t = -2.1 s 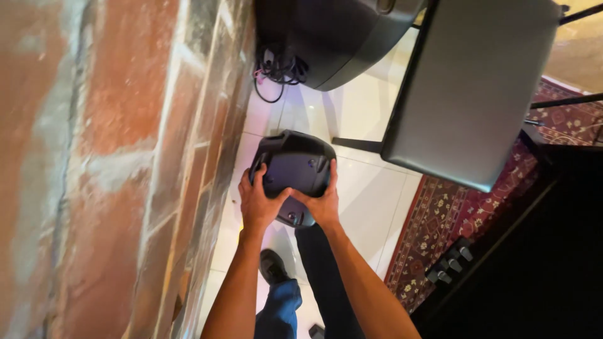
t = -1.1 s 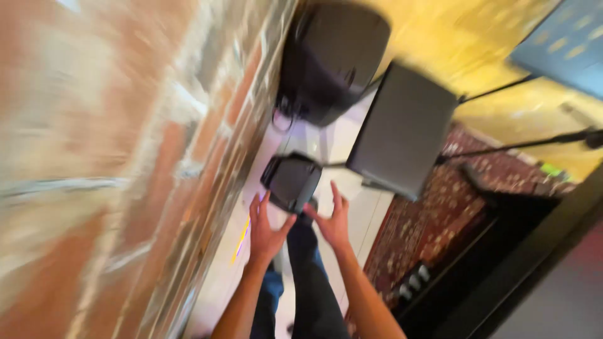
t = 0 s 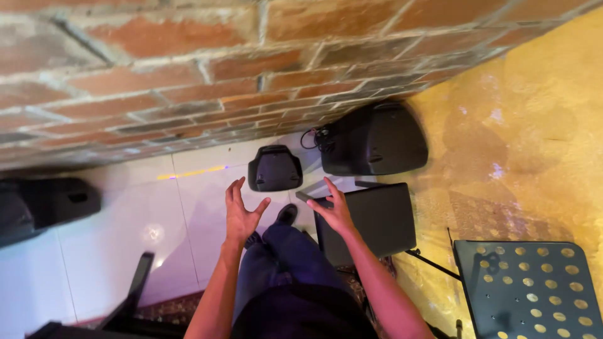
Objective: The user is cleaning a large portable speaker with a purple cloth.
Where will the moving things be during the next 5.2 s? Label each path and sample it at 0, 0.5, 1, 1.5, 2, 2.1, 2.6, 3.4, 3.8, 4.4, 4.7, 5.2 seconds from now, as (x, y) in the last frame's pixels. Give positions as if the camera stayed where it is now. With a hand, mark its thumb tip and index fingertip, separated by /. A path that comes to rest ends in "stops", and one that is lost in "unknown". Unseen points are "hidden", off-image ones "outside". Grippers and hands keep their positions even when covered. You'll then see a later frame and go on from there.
black portable speaker: (275, 169) (275, 169) (273, 169) (271, 168) (245, 180) (236, 184) (199, 207) (185, 221) (183, 226) stops
left hand: (269, 200)/(242, 176) (266, 197)/(243, 183) (272, 184)/(250, 175) (271, 175)/(249, 157) (243, 189)/(216, 179) (234, 195)/(207, 188) (202, 218)/(175, 226) (188, 229)/(163, 243) (188, 260)/(159, 282) outside outside outside
right hand: (309, 203)/(327, 178) (297, 190)/(306, 168) (288, 171)/(296, 153) (284, 170)/(293, 153) (255, 180)/(260, 158) (244, 183)/(248, 161) (203, 206)/(196, 184) (185, 218)/(173, 197) (176, 254)/(153, 238) outside outside outside

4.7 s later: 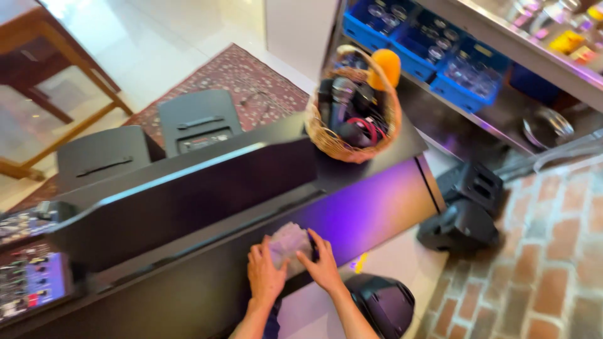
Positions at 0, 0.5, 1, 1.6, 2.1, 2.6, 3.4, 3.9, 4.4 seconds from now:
purple cloth: (290, 245) (305, 244) (381, 279) outside (415, 336) (396, 317) (401, 293) (405, 310) (409, 311)
left hand: (288, 260)/(269, 239) (298, 251)/(290, 244) (387, 272)/(379, 257) (430, 326)/(429, 317) (417, 326)/(421, 310) (395, 310)/(396, 300) (395, 296)/(398, 282) (402, 311)/(409, 298) (405, 312)/(410, 299)
right hand: (297, 254)/(310, 229) (305, 248)/(309, 238) (392, 281)/(397, 273) outside outside (407, 324)/(424, 317) (398, 298)/(401, 286) (414, 309)/(418, 304) (416, 307)/(416, 301)

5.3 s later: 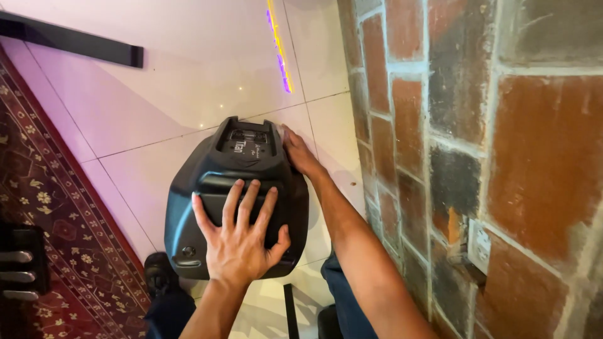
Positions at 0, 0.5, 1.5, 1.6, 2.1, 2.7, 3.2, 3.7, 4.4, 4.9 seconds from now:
black portable speaker: (239, 199) (240, 197) (218, 212) (213, 209) (213, 198) (223, 186) (220, 188) (221, 198) (213, 205) (210, 180)
purple cloth: (285, 139) (292, 149) (284, 202) (273, 198) (273, 163) (269, 125) (272, 127) (298, 184) (302, 216) (304, 152)
left hand: (284, 225)/(273, 189) (282, 223)/(272, 187) (257, 211)/(230, 179) (251, 208)/(231, 175) (260, 208)/(249, 170) (269, 206)/(259, 171) (265, 208)/(255, 173) (266, 210)/(256, 175) (272, 231)/(271, 195) (269, 183)/(263, 146)
right hand: (285, 135)/(281, 126) (292, 142)/(287, 148) (279, 218)/(285, 191) (273, 214)/(283, 177) (272, 185)/(271, 159) (274, 125)/(267, 119) (276, 127)/(269, 126) (300, 190)/(293, 175) (278, 220)/(304, 200) (278, 165)/(295, 133)

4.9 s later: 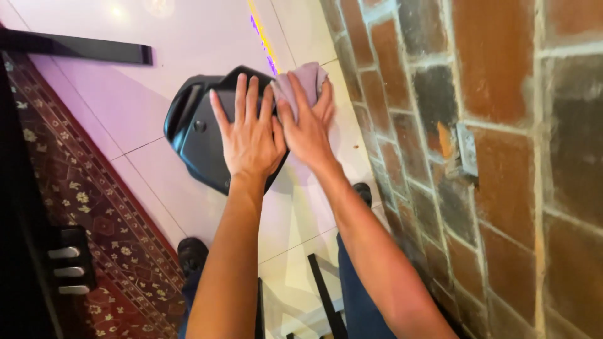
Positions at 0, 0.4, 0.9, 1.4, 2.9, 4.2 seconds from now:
black portable speaker: (227, 131) (231, 112) (234, 96) (230, 97) (214, 135) (199, 119)
purple cloth: (301, 89) (294, 77) (275, 77) (273, 83) (262, 83) (253, 119)
left hand: (276, 117)/(267, 86) (279, 114)/(271, 84) (283, 114)/(274, 86) (278, 115)/(271, 88) (233, 126)/(187, 95) (227, 109)/(208, 79)
right hand: (281, 103)/(291, 73) (295, 90)/(289, 77) (283, 80)/(271, 74) (278, 83)/(269, 81) (256, 98)/(262, 68) (259, 117)/(249, 106)

